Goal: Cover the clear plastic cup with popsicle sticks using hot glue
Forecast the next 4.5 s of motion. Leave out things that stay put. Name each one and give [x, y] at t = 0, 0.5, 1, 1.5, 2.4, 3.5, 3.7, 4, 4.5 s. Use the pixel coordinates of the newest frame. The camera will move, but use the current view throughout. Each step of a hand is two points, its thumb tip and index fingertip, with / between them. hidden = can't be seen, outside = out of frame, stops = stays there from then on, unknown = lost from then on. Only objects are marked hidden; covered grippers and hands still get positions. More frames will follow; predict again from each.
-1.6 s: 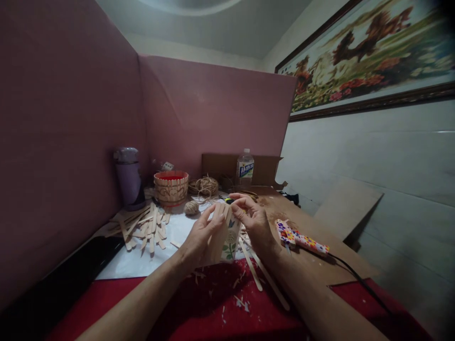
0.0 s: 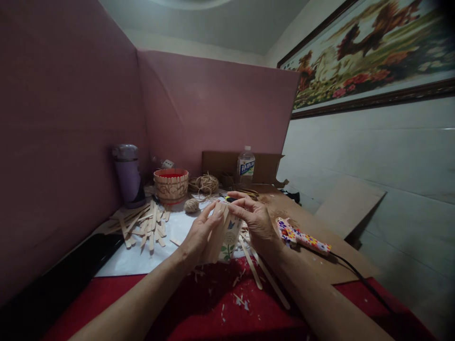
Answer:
clear plastic cup with popsicle sticks attached: [224, 233] [224, 233] [223, 233] [224, 234] [224, 233] [222, 229] [221, 229] [221, 224] [222, 221]
left hand: [223, 209]/[221, 201] [224, 209]/[221, 200] [223, 209]/[221, 200] [226, 211]/[224, 201] [226, 212]/[222, 202] [225, 210]/[226, 200] [220, 204]/[225, 198] [228, 217]/[214, 197] [237, 234]/[220, 198]
right hand: [229, 205]/[230, 210] [229, 205]/[230, 211] [229, 205]/[230, 210] [230, 204]/[231, 209] [230, 206]/[233, 211] [230, 203]/[227, 208] [226, 207]/[230, 216] [228, 206]/[230, 214] [219, 216]/[223, 217]

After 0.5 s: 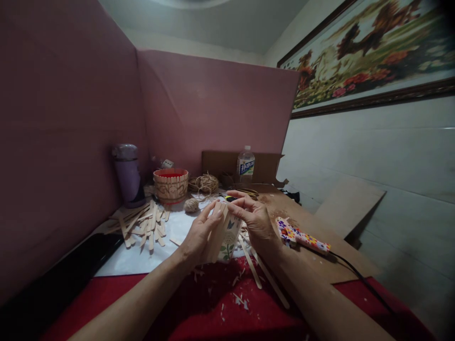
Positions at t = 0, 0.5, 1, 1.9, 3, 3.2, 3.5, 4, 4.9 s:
clear plastic cup with popsicle sticks attached: [223, 233] [223, 233] [224, 233] [223, 233] [221, 229] [221, 229] [221, 223] [222, 221] [225, 218]
left hand: [223, 209]/[221, 200] [223, 209]/[220, 200] [226, 211]/[223, 200] [226, 211]/[222, 201] [224, 210]/[226, 200] [220, 204]/[225, 197] [228, 217]/[214, 196] [237, 233]/[220, 197] [236, 244]/[221, 198]
right hand: [229, 205]/[230, 210] [229, 205]/[229, 210] [230, 203]/[230, 208] [230, 205]/[233, 210] [230, 202]/[227, 208] [226, 207]/[230, 216] [227, 205]/[230, 214] [218, 216]/[223, 216] [216, 239]/[235, 190]

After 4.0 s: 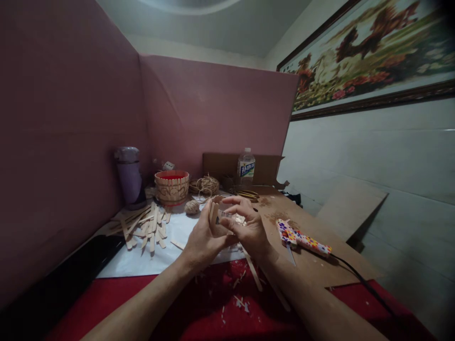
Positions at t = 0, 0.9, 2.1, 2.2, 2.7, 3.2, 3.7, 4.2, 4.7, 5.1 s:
clear plastic cup with popsicle sticks attached: [223, 223] [226, 220] [202, 213] [203, 213] [203, 216] [205, 214] [201, 210] stops
wooden popsicle stick: [254, 272] [254, 272] [254, 272] [254, 272] [254, 272] [254, 272] [257, 275] [238, 236] [224, 233] [234, 233]
left hand: [237, 235]/[221, 199] [237, 246]/[222, 201] [204, 229]/[200, 205] [206, 228]/[199, 205] [205, 226]/[198, 199] [212, 227]/[203, 209] [211, 222]/[199, 208] stops
right hand: [219, 218]/[223, 218] [217, 241]/[236, 192] [241, 198]/[241, 192] [241, 198]/[239, 193] [240, 198]/[237, 195] [239, 199]/[240, 206] [247, 249]/[245, 244] [238, 211]/[244, 219] [226, 223]/[226, 221] [239, 217]/[236, 220]

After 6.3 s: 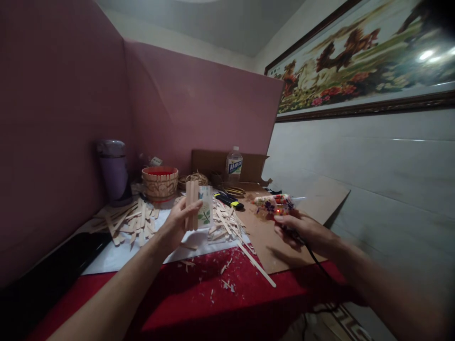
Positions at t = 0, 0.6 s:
clear plastic cup with popsicle sticks attached: [198, 206] [207, 212]
floral hot glue gun: [275, 207] [235, 225]
left hand: [203, 202]/[202, 199] [206, 198]/[216, 205]
right hand: [274, 217]/[279, 228] [230, 242]/[254, 257]

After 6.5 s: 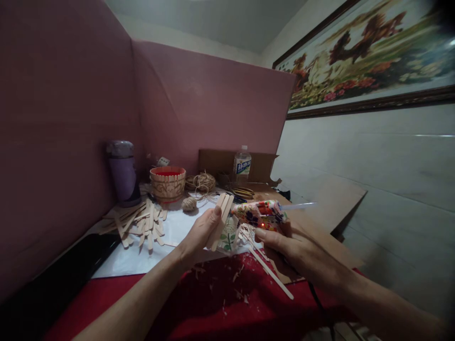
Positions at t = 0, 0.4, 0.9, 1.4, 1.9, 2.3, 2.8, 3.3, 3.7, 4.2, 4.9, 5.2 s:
clear plastic cup with popsicle sticks attached: [224, 225] [224, 226] [226, 227] [226, 227] [227, 227] [227, 228] [227, 228] [226, 228] [226, 227] [225, 226] [213, 212] [207, 209]
floral hot glue gun: [263, 216] [266, 214] [268, 211] [270, 208] [271, 208] [272, 209] [272, 209] [272, 211] [273, 210] [271, 203] [284, 224] [279, 227]
left hand: [222, 207]/[231, 211] [222, 207]/[233, 210] [222, 207]/[234, 213] [223, 207]/[235, 212] [222, 207]/[235, 212] [223, 208]/[235, 211] [223, 207]/[236, 212] [223, 207]/[236, 212] [223, 207]/[235, 212] [222, 206]/[235, 211] [208, 197]/[220, 200] [201, 194]/[214, 195]
right hand: [253, 228]/[276, 254] [256, 224]/[279, 254] [257, 219]/[279, 247] [259, 220]/[279, 244] [261, 219]/[280, 249] [258, 221]/[277, 248] [258, 220]/[279, 250] [261, 222]/[277, 248] [261, 220]/[279, 250] [261, 215]/[273, 242] [289, 225]/[281, 216] [280, 222]/[271, 218]

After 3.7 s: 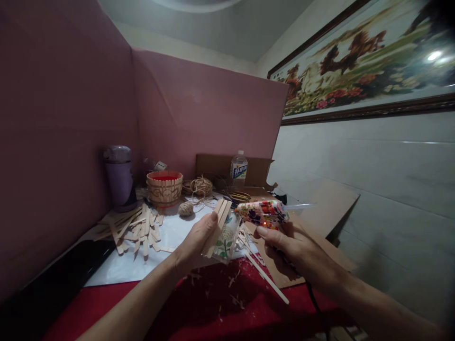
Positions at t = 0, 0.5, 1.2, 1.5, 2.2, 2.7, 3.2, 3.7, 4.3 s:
clear plastic cup with popsicle sticks attached: [222, 232] [221, 231] [210, 217] [204, 214] [205, 216] [203, 215] [210, 218] [214, 224] [217, 226]
floral hot glue gun: [265, 215] [263, 208] [279, 228] [274, 231] [284, 236] stops
wooden popsicle stick: hidden hidden hidden hidden hidden [226, 212] [231, 206] [221, 227] [221, 224]
left hand: [219, 212]/[231, 216] [218, 211]/[231, 216] [204, 202]/[216, 205] [198, 199]/[210, 200] [200, 198]/[210, 204] [199, 198]/[209, 202] [205, 205]/[216, 208] [210, 208]/[220, 216] [213, 209]/[220, 216]
right hand: [256, 225]/[274, 254] [256, 219]/[267, 247] [284, 229]/[276, 220] [275, 226]/[267, 223] [226, 229]/[223, 226] [226, 205]/[230, 210] [230, 203]/[236, 184] [225, 207]/[227, 199] [224, 208]/[227, 199]

